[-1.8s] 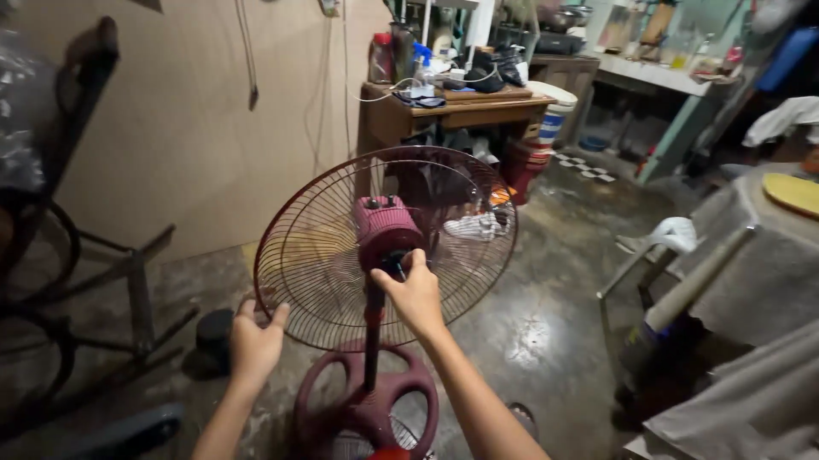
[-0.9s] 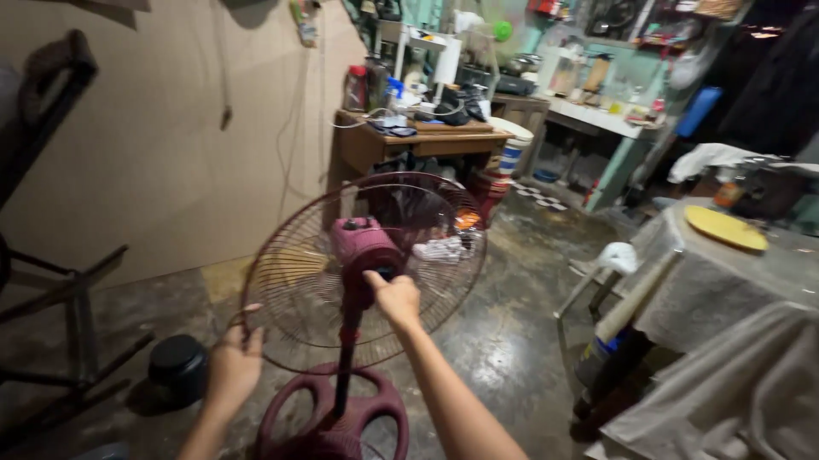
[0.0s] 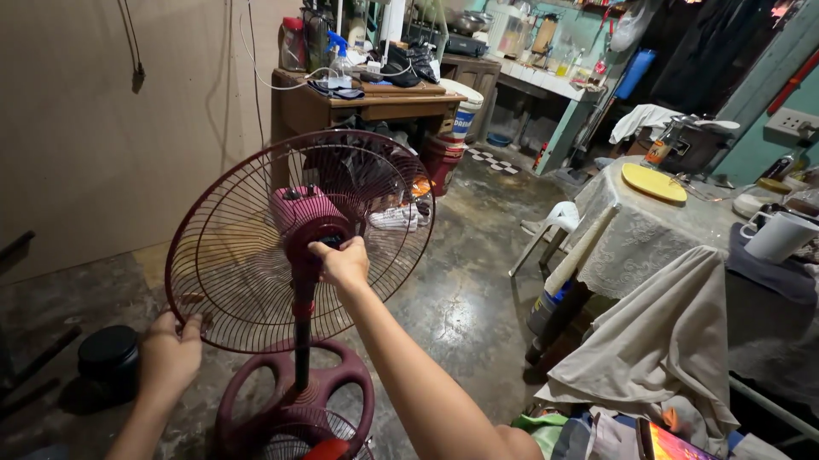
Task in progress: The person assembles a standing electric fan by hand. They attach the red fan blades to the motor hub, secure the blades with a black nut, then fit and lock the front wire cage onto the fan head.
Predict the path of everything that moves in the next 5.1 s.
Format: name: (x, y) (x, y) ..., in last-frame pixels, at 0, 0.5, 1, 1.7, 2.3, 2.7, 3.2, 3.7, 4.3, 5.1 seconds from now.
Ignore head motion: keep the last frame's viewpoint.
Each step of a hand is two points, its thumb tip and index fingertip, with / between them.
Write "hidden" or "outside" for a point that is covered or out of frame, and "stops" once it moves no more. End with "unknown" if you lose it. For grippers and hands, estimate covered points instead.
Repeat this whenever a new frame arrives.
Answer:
maroon rear wire fan guard: (302, 240) (302, 242) (302, 243) (301, 243) (317, 235) (321, 234) stops
left hand: (197, 316)/(191, 323) (198, 320)/(192, 333) (198, 321)/(189, 332) (197, 321)/(190, 321) (200, 320)/(198, 318) (194, 318)/(194, 315) (201, 317)/(200, 311) (206, 317)/(206, 316) (229, 286)/(210, 269) (226, 275)/(216, 268)
right hand: (312, 244)/(339, 247) (310, 251)/(346, 234) (310, 252)/(349, 234) (305, 262)/(337, 243) (312, 261)/(336, 262) (316, 241)/(320, 253) (318, 247)/(346, 236) (322, 243)/(345, 223) (332, 241)/(328, 273) (312, 250)/(330, 271)

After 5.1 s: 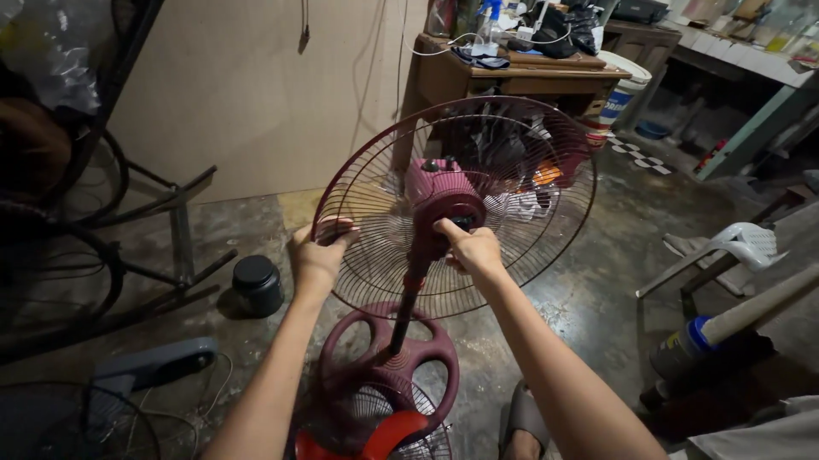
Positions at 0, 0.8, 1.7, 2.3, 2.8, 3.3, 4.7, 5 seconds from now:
right hand: (439, 225)/(452, 252) (441, 246)/(482, 241) (479, 221)/(435, 234) (473, 219)/(448, 244) (450, 226)/(472, 232) (450, 225)/(479, 222) (455, 222)/(444, 246) (450, 230)/(460, 256)

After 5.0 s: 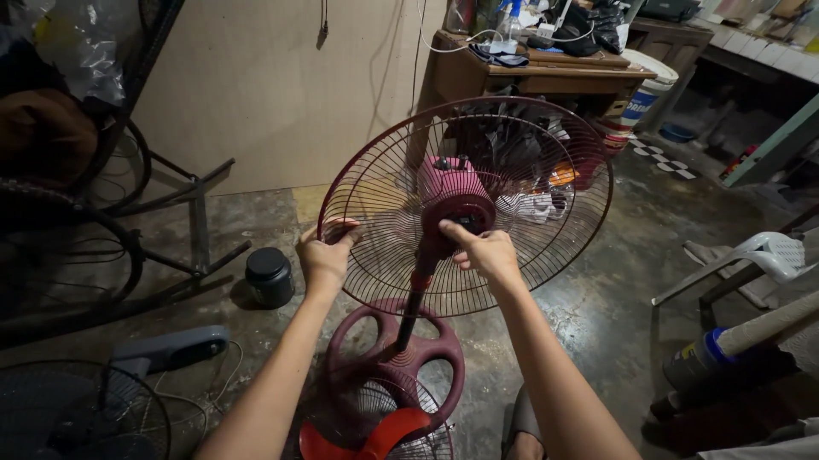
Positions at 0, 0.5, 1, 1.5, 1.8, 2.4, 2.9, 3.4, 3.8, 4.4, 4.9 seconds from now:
maroon rear wire fan guard: (465, 206) (459, 204) (459, 203) (448, 207) (438, 203) (440, 199) (450, 201) stops
right hand: (450, 223)/(460, 250) (448, 226)/(478, 234) (451, 221)/(471, 239) (445, 218)/(476, 226) (453, 211)/(451, 238) (451, 208)/(447, 229) (459, 208)/(447, 229) (469, 204)/(450, 230) (469, 207)/(439, 231) (471, 207)/(453, 236) (479, 209)/(448, 235)

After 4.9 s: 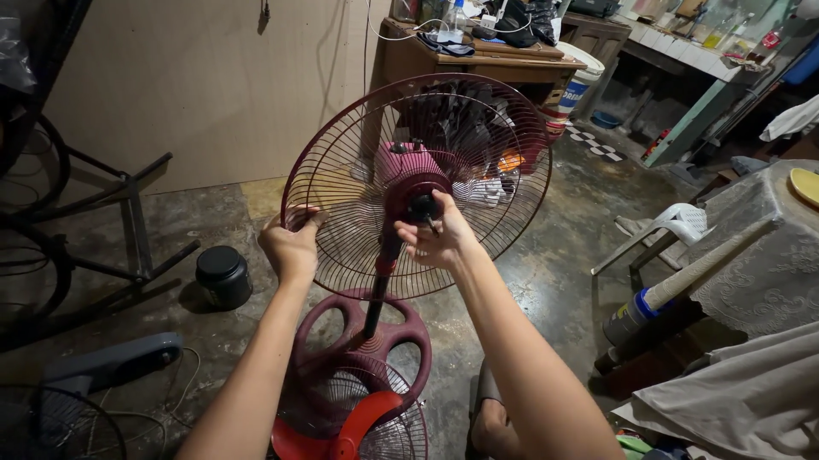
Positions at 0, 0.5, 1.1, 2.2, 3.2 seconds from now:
right hand: (440, 193)/(412, 220) (423, 191)/(428, 214) (416, 206)/(439, 211) (444, 193)/(418, 224) (441, 195)/(422, 223)

